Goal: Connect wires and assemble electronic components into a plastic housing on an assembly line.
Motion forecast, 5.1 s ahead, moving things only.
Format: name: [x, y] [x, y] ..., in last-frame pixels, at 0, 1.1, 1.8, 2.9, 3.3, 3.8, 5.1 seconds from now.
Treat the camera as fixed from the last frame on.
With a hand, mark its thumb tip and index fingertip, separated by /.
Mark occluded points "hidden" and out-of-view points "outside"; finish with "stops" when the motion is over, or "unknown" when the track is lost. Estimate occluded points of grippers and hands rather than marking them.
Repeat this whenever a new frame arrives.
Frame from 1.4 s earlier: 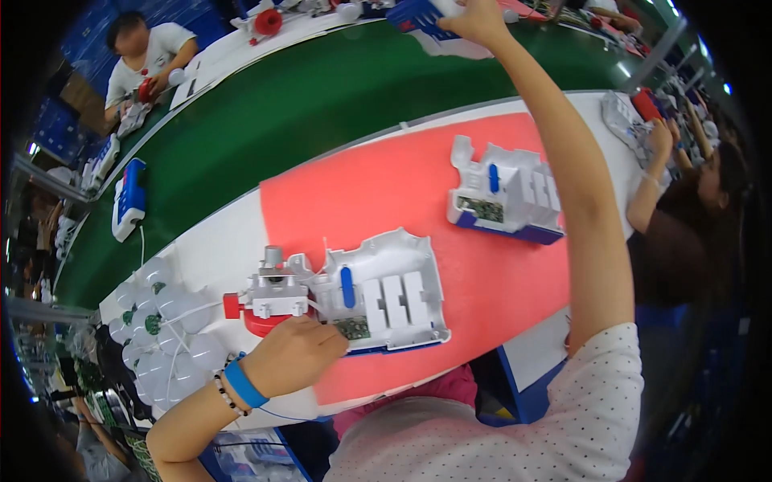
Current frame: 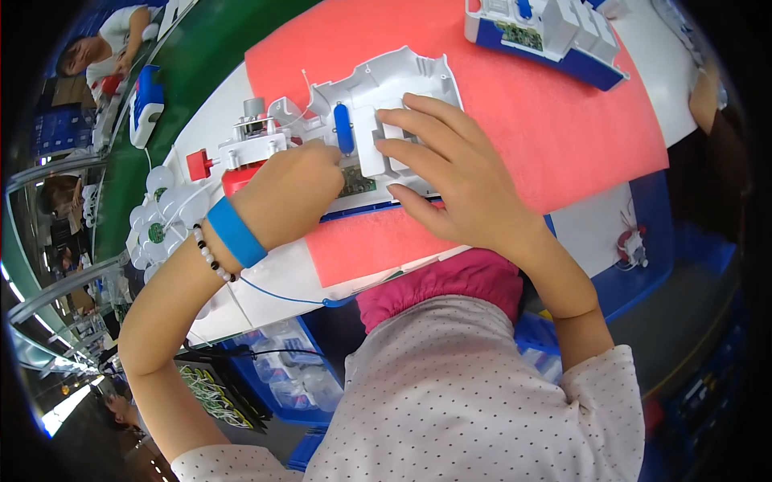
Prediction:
white and blue plastic housing: [384, 133] [363, 131] [369, 140] hidden [181, 22] outside outside
white motor assembly with red reel: [251, 151] [251, 151] [246, 162] [95, 60] [162, 63] [222, 11] outside
white bulb with wire: hidden hidden hidden [86, 123] [123, 138] [161, 83] outside
left hand: [319, 189]/[321, 189] [320, 204]/[322, 199] [261, 234]/[256, 226] [288, 277]/[282, 274] [289, 280]/[282, 278] [288, 281]/[283, 276] [276, 283]/[272, 278]
right hand: [404, 185]/[395, 151] [388, 176]/[385, 158] [405, 205]/[398, 193] outside [237, 11]/[231, 2] outside outside

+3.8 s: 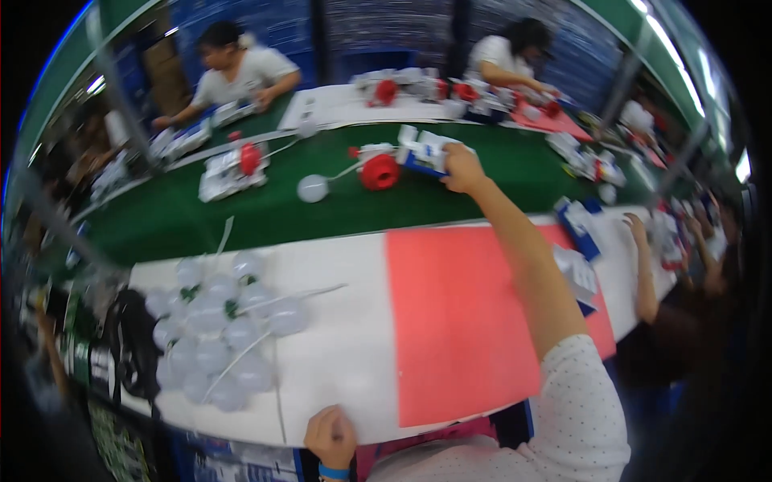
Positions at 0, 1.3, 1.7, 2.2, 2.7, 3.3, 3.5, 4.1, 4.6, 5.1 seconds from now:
white and blue plastic housing: [425, 153] [547, 185] [547, 185] [547, 185] [547, 185] [547, 185] [547, 185] [547, 185] [547, 185] hidden
white motor assembly with red reel: [378, 169] [500, 162] [500, 162] [500, 162] [500, 162] [500, 162] [500, 162] [500, 162] [500, 162] hidden
white bulb with wire: [312, 188] [458, 160] [458, 160] [458, 160] [458, 160] [458, 160] [458, 160] [458, 160] [458, 160] hidden
white and blue plastic housing: [577, 280] [577, 280] [555, 278] [511, 301] [449, 346] [471, 339] stops
white bulb with wire: [286, 316] [286, 316] [286, 316] [286, 316] [279, 319] [412, 368] [434, 359] [376, 386] [378, 410] [381, 433]
left hand: [338, 417]/[338, 412] [322, 415]/[320, 410] [341, 417]/[339, 413] [292, 399]/[286, 392] [252, 329]/[243, 318] [355, 353]/[353, 332] [368, 362]/[361, 346] [343, 378]/[338, 366] [407, 390]/[414, 380] [338, 369]/[345, 377]
right hand: [447, 181]/[450, 173] [561, 216]/[568, 207] [560, 315]/[570, 265] [539, 335]/[547, 274] [474, 374]/[465, 325] [421, 394]/[433, 373] [414, 388]/[425, 372] [410, 378]/[412, 370] [434, 384]/[450, 377] [414, 361]/[421, 351]

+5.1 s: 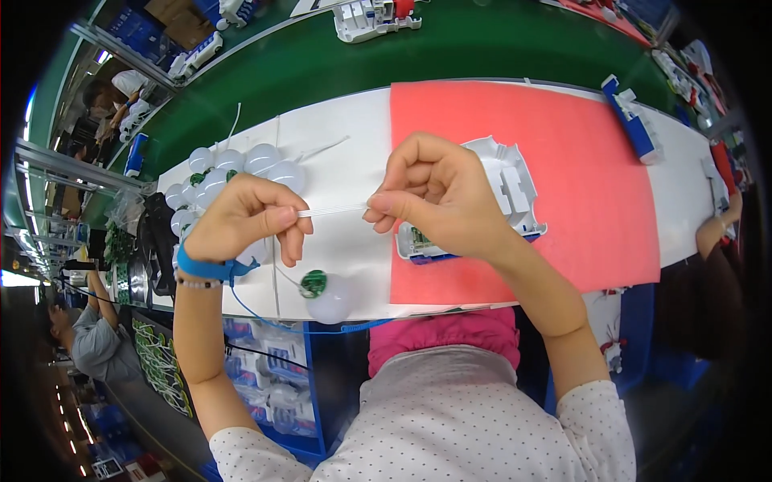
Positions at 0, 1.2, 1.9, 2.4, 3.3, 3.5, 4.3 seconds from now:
white and blue plastic housing: [489, 193] [472, 203] [470, 204] [470, 207] [469, 204] [468, 204] [461, 200]
white bulb with wire: [328, 296] [303, 221] [334, 212] [333, 211] [323, 203] [321, 209] [295, 212]
left hand: [294, 213]/[308, 225] [397, 241]/[385, 240] [395, 240]/[387, 249] [397, 242]/[385, 250] [402, 242]/[387, 243] [399, 246]/[386, 243] [328, 184]/[329, 178]
right hand: [376, 201]/[389, 189] [444, 261]/[444, 254] [438, 258]/[440, 254] [438, 260]/[440, 255] [441, 261]/[441, 254] [437, 264]/[439, 257] [603, 345]/[611, 345]

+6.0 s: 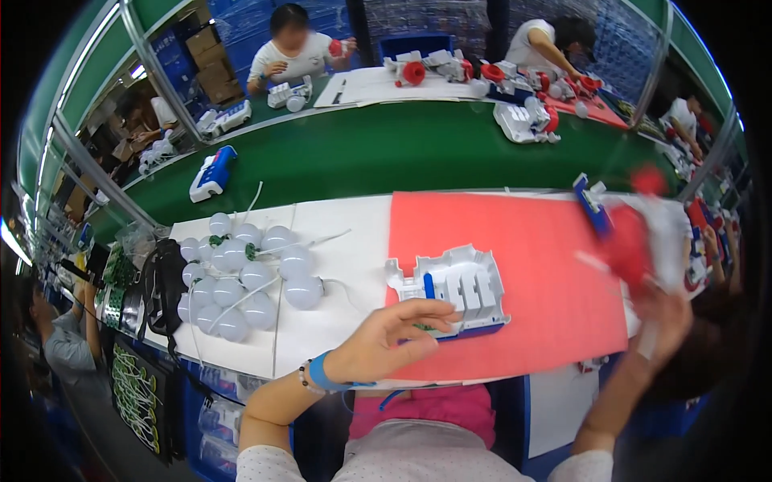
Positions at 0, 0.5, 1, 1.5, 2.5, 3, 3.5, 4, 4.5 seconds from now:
white motor assembly with red reel: [643, 239] [336, 266] [332, 284] [283, 304] [337, 326] [308, 331] stops
left hand: [423, 342]/[439, 307] [270, 270]/[321, 244] [317, 277]/[318, 258] [252, 292]/[264, 285] [397, 334]/[399, 306] [396, 325]/[400, 317] [423, 308]/[418, 303] [434, 280]/[428, 274] [427, 296]/[423, 291]
right hand: [662, 312]/[665, 291] [350, 327]/[343, 315] [378, 308]/[373, 265] [425, 313]/[426, 316] [407, 326]/[399, 325] [418, 324]/[417, 321] [432, 306]/[439, 307] [452, 276]/[449, 273] [444, 297]/[444, 291]

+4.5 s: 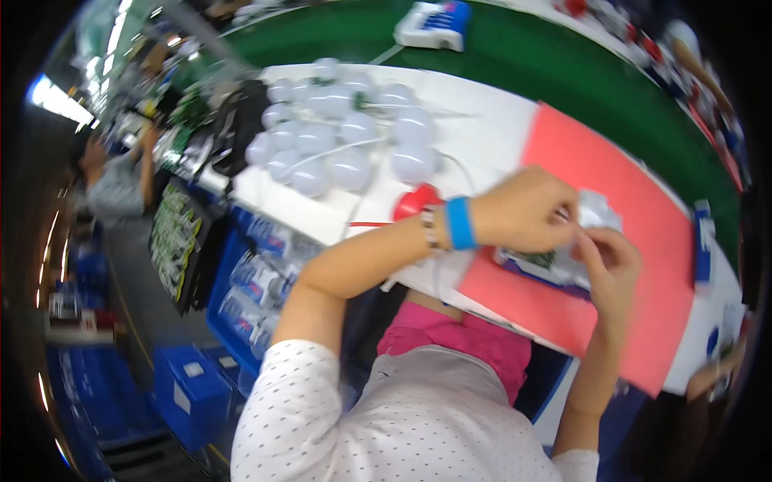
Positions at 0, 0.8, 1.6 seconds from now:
white and blue plastic housing: [567, 245] [548, 230] [552, 234]
left hand: [564, 228]/[559, 220] [485, 225]/[481, 221] [503, 231]/[508, 226]
right hand: [574, 238]/[575, 232] [528, 273]/[540, 251] [534, 274]/[538, 262]

